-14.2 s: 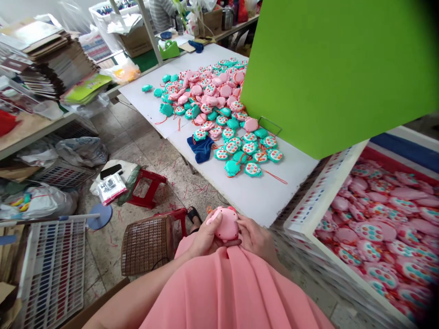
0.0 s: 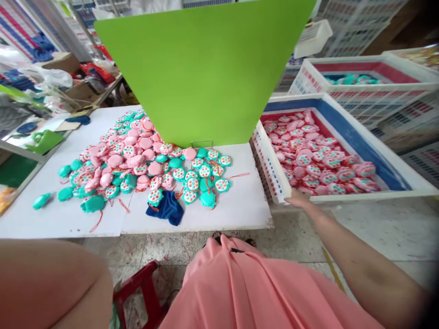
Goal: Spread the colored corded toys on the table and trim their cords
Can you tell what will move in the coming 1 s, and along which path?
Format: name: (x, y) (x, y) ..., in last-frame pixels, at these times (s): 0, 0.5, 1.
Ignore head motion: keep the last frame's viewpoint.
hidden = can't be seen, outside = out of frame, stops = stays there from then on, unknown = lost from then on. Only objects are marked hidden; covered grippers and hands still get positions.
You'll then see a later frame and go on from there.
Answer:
white plastic crate of pink toys: hidden (328, 150) (339, 146)

